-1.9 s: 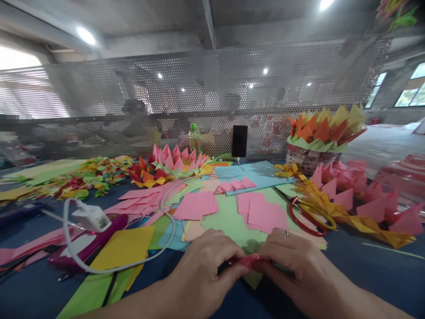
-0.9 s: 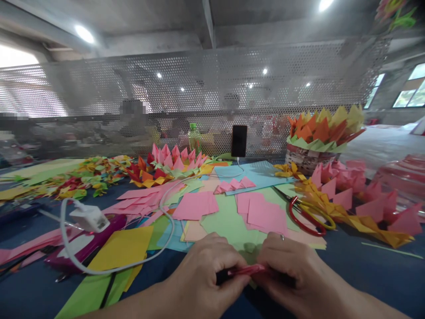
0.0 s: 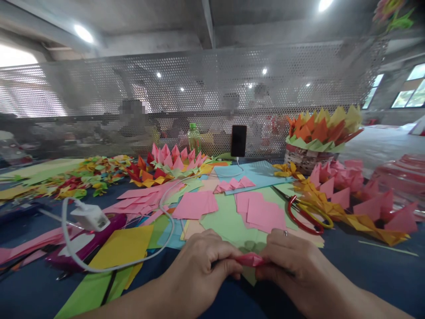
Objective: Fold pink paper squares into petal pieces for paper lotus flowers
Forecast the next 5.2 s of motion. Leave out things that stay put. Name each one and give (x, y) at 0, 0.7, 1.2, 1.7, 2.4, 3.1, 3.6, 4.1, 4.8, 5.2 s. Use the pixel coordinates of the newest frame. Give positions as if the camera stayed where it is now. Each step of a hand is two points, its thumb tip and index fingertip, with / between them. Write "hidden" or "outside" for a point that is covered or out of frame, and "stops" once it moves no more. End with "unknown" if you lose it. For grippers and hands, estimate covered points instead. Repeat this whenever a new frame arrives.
folded pink paper petal: (250, 260) (247, 247) (247, 243) (247, 247) (245, 265) stops
left hand: (238, 262)/(245, 277) (230, 246)/(226, 265) (224, 242)/(219, 259) (230, 256)/(233, 258) (235, 266)/(242, 258) (237, 264)/(245, 256) (238, 259)/(240, 258) (239, 263)/(240, 265) (236, 261)/(244, 265) (233, 265)/(239, 277)
right hand: (256, 265)/(259, 276) (262, 251)/(269, 263) (263, 247)/(275, 263) (258, 246)/(256, 250) (266, 264)/(252, 261) (262, 264)/(259, 268) (260, 264)/(257, 267) (264, 263)/(254, 266) (262, 262)/(254, 268) (263, 264)/(256, 280)

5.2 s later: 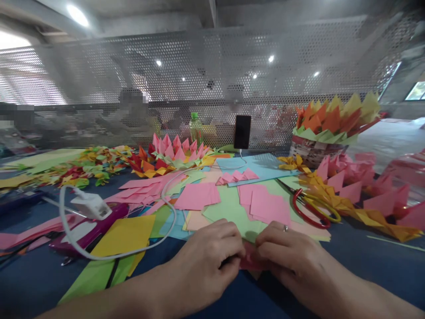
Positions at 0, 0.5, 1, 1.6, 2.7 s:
left hand: (236, 256)/(242, 268) (238, 258)/(244, 270) (245, 275)/(248, 281) (244, 277)/(243, 285) (239, 273)/(249, 278)
right hand: (266, 256)/(259, 271) (262, 265)/(256, 278) (269, 265)/(259, 279) (274, 268)/(258, 275) (256, 248)/(248, 248)

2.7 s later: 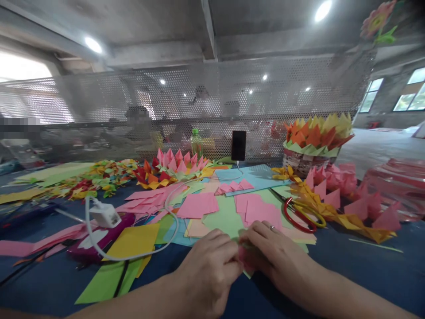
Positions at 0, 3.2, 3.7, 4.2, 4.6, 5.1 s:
folded pink paper petal: (244, 255) hidden (233, 220) (233, 220) (234, 221) (232, 217)
right hand: (249, 251)/(242, 251) (240, 145)/(243, 143) (245, 146)/(248, 145) (244, 148)/(246, 147) (243, 162)/(244, 160) (237, 208)/(237, 219)

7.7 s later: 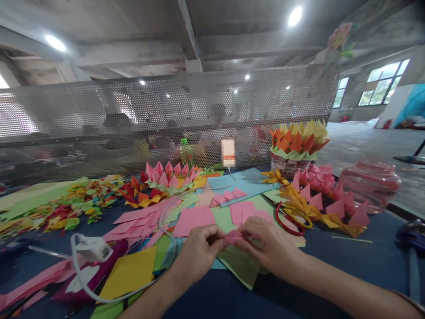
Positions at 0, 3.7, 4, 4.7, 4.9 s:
folded pink paper petal: (234, 237) (250, 257) stops
chain of joined pink paper petals: (227, 198) (233, 223) (232, 226) (236, 229) (239, 230)
dark blue hot glue gun: (412, 237) hidden (298, 223) (290, 229) (290, 230)
left hand: (231, 239)/(226, 248) (242, 232)/(231, 226) (236, 234)/(228, 230) (236, 237)/(230, 233) (238, 238)/(233, 233)

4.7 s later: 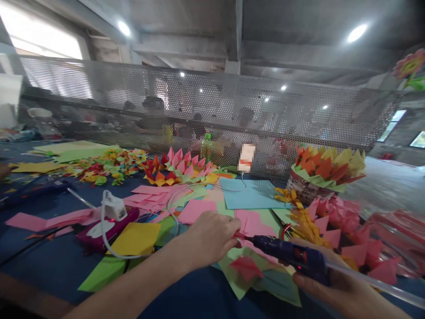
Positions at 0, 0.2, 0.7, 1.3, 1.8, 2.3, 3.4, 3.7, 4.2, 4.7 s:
dark blue hot glue gun: (296, 256) (295, 256) (293, 258) (293, 258) (294, 259) (297, 257) outside outside outside outside
left hand: (237, 242)/(232, 237) (239, 244)/(235, 238) (240, 241)/(236, 240) (239, 240)/(235, 240) (240, 239)/(235, 240) (238, 238)/(234, 238) (239, 235)/(235, 235) (238, 232)/(234, 233) (235, 229)/(230, 229) (239, 232)/(233, 230)
right hand: (297, 277)/(288, 244) (295, 275)/(288, 243) (289, 276)/(286, 269) (289, 279)/(284, 263) (290, 276)/(283, 262) (298, 270)/(299, 274) outside/(420, 318) outside outside unknown

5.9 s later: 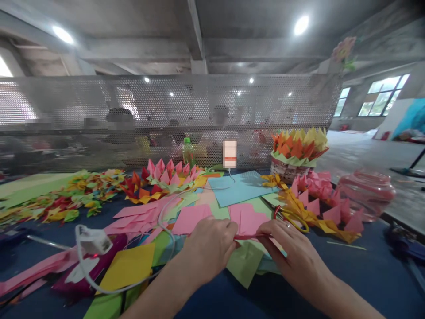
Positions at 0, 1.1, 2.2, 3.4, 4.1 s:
folded pink paper petal: (260, 237) (253, 240) (252, 240) (253, 253) (257, 247)
chain of joined pink paper petals: (240, 237) (238, 238) (239, 238) (242, 251) (243, 247)
left hand: (236, 242)/(233, 240) (251, 247)/(230, 251) (246, 244)/(229, 251) (248, 252)/(243, 264) (247, 248)/(241, 260)
right hand: (263, 236)/(259, 238) (260, 238)/(254, 238) (262, 237)/(256, 240) (255, 255)/(254, 256) (257, 248)/(252, 241)

